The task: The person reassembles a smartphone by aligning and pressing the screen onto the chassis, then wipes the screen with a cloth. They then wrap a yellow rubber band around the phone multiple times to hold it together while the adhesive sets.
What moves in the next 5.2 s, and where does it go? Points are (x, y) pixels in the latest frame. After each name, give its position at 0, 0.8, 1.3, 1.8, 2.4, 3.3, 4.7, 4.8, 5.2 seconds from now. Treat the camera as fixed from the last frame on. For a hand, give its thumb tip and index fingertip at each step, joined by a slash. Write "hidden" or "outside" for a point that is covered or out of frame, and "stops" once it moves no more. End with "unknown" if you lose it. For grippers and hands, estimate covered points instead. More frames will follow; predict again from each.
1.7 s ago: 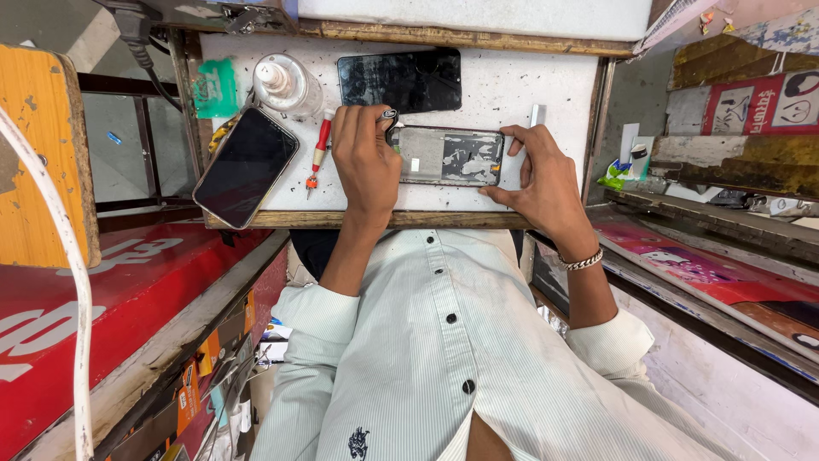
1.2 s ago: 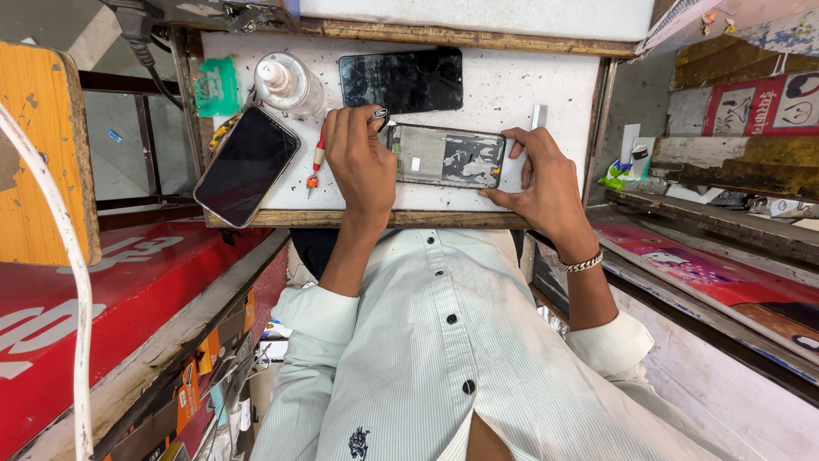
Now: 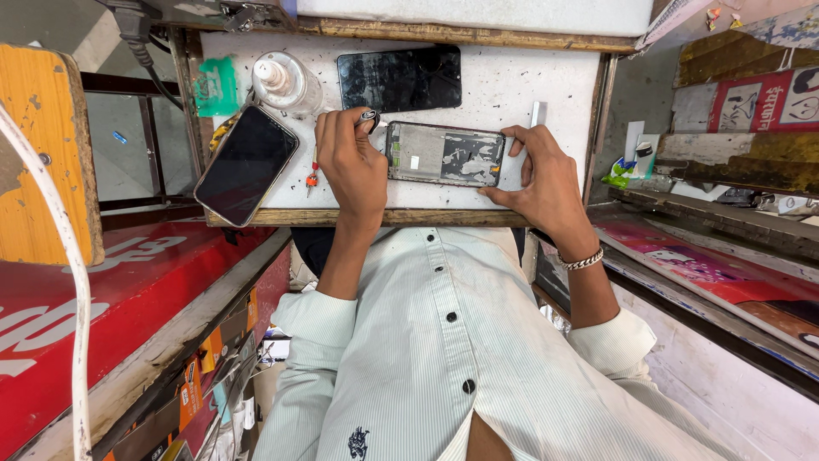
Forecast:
small glue tube with white nozzle: (370, 119) (367, 121) (366, 124) (365, 127) (365, 131) (364, 138) (365, 127) stops
left hand: (360, 124)/(364, 117) (359, 125)/(362, 119) (358, 130)/(361, 124) (359, 132)/(359, 125) (358, 136)/(360, 131) (357, 144)/(360, 138) (354, 135)/(357, 126) stops

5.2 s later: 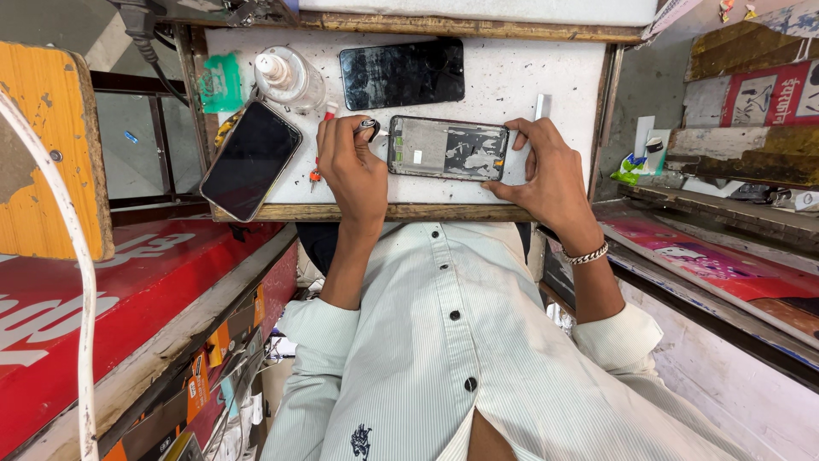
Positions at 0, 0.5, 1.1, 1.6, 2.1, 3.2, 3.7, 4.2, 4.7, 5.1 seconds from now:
small glue tube with white nozzle: (370, 127) (370, 131) (369, 136) (369, 141) (371, 145) (371, 150) (370, 155) (370, 156) (378, 161) (382, 160)
left hand: (361, 131)/(364, 127) (362, 137)/(364, 132) (362, 143)/(364, 137) (360, 148)/(364, 142) (363, 151)/(366, 145) (363, 158)/(366, 150) (362, 161)/(363, 154) (362, 161)/(363, 154) (370, 165)/(373, 157) (373, 165)/(378, 156)

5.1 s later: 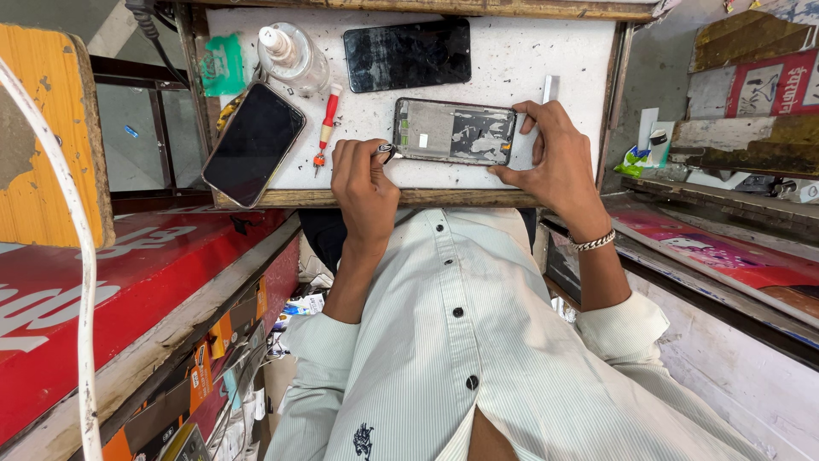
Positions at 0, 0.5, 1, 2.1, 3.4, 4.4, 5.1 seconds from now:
small glue tube with white nozzle: (385, 150) (392, 151) (394, 150) (402, 153) (415, 154) (429, 155) (443, 153)
left hand: (376, 154)/(381, 145) (381, 157)/(387, 147) (381, 158)/(390, 146) (385, 164)/(397, 148) (398, 164)/(411, 149) (409, 167)/(426, 149) (425, 161)/(441, 148)
right hand: (492, 175)/(514, 113) (490, 174)/(512, 113) (491, 175)/(510, 112) (486, 177)/(507, 114) stops

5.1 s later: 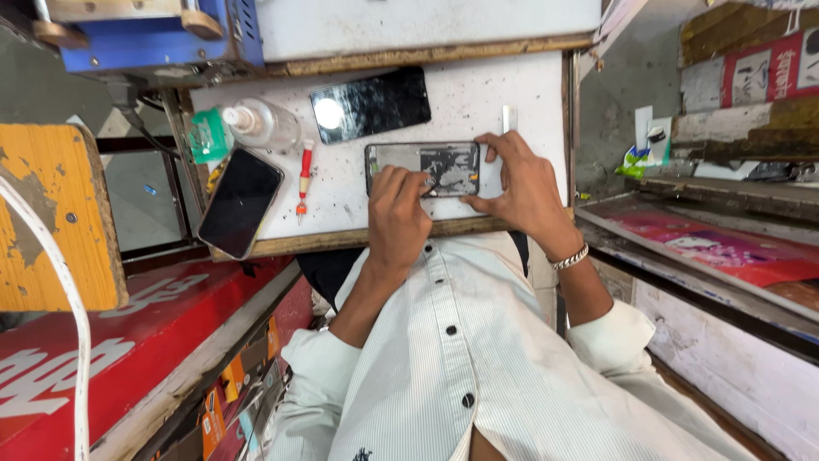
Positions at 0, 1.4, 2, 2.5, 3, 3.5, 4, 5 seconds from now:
small glue tube with white nozzle: (427, 183) (443, 186) (448, 187) (453, 186) (457, 185) (461, 184) (461, 185) (464, 176)
left hand: (411, 193)/(425, 180) (424, 199)/(441, 180) (428, 196)/(443, 180) (432, 197)/(449, 180) (439, 195)/(455, 181) (442, 194)/(457, 181) (440, 196)/(459, 180) (442, 189)/(460, 172)
right hand: (466, 203)/(478, 139) (466, 208)/(478, 144) (478, 212)/(475, 149) (490, 205)/(482, 154) stops

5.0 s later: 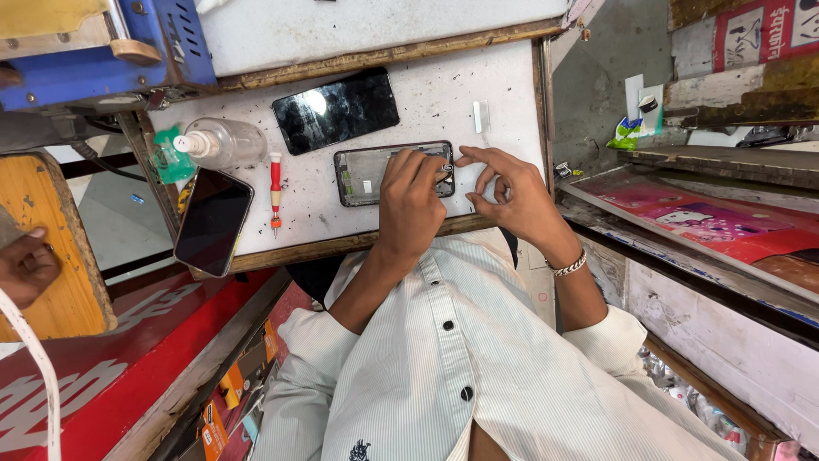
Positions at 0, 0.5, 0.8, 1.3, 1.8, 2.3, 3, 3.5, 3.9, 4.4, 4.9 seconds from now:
small glue tube with white nozzle: (445, 168) (446, 166) (444, 165) (446, 165) (446, 170) (447, 175) (438, 176) (444, 156) (465, 124) (533, 15) outside
left hand: (425, 182)/(441, 164) (428, 180)/(441, 163) (425, 175)/(437, 163) (426, 174)/(441, 161) (432, 175)/(442, 170) (431, 177)/(443, 172) (418, 183)/(433, 171) (437, 172)/(427, 152) (379, 138)/(382, 123) (370, 134)/(360, 83) (373, 137)/(363, 88)
right hand: (472, 201)/(459, 149) (474, 202)/(458, 150) (473, 202)/(458, 150) (473, 202)/(458, 150) (472, 202)/(459, 150) (473, 198)/(460, 148) (476, 193)/(465, 142) (445, 170)/(441, 139) (464, 133)/(480, 91) (529, 25)/outside outside

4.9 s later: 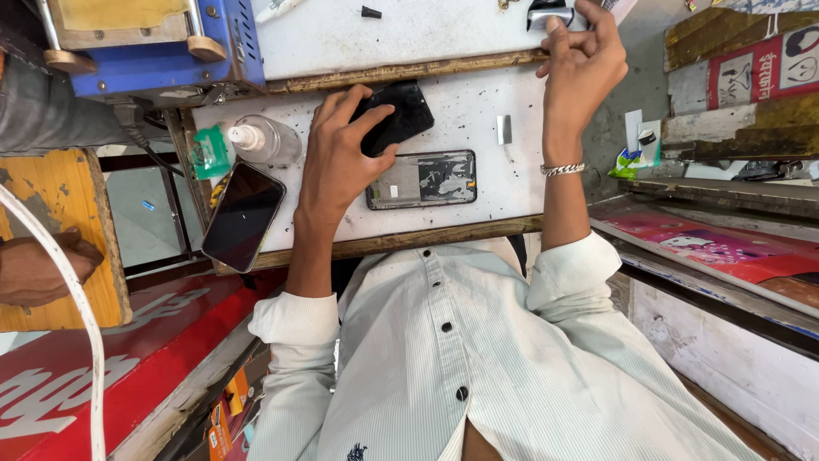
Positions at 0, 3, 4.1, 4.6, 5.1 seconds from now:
black phone screen with silver back: (380, 122) (531, 118) (514, 194) (515, 185) (522, 190)
small white cloth: hidden outside (463, 174) (462, 164) (467, 170)
left hand: (394, 150)/(389, 105) outside (447, 168)/(455, 164) (447, 159)/(453, 149) (451, 167)/(452, 161)
right hand: (553, 2)/outside (560, 98)/(496, 73) (499, 173)/(474, 220) (491, 162)/(474, 209) (498, 166)/(490, 197)

